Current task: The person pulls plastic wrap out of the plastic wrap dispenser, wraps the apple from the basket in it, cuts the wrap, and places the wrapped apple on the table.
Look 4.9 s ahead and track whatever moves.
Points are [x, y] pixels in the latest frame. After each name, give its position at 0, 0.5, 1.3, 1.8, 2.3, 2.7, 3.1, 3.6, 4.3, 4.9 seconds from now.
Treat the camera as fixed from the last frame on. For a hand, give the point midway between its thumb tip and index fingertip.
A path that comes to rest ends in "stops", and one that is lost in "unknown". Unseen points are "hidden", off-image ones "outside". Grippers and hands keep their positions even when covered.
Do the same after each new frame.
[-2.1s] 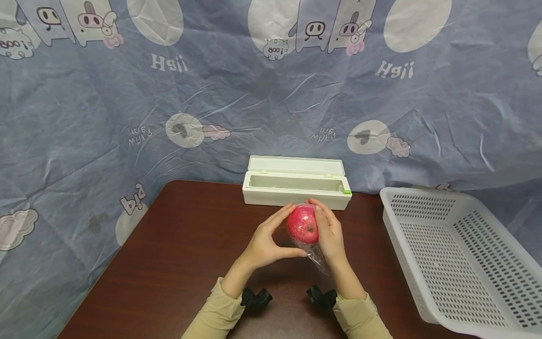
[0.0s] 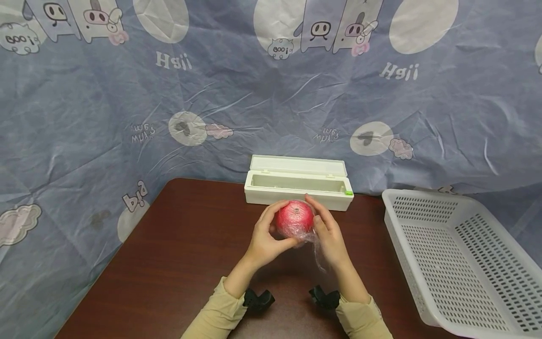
right hand: [315, 207] [302, 216] [314, 206] [315, 208] [319, 209] [321, 209] [318, 208] [312, 210] stops

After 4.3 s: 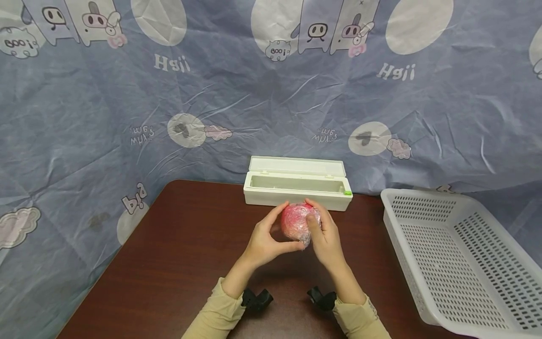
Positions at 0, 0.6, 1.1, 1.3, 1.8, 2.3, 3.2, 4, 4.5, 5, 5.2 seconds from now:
red apple in plastic wrap: [299, 222] [298, 224] [297, 224] [297, 228] [301, 232] [302, 232] [304, 232] [301, 225] stops
left hand: [302, 224] [301, 226] [302, 225] [306, 229] [311, 234] [311, 233] [312, 233] [306, 225] stops
right hand: [313, 209] [313, 209] [307, 214] [304, 215] [307, 215] [313, 213] [321, 211] [319, 207] [324, 204] [319, 205] [319, 206]

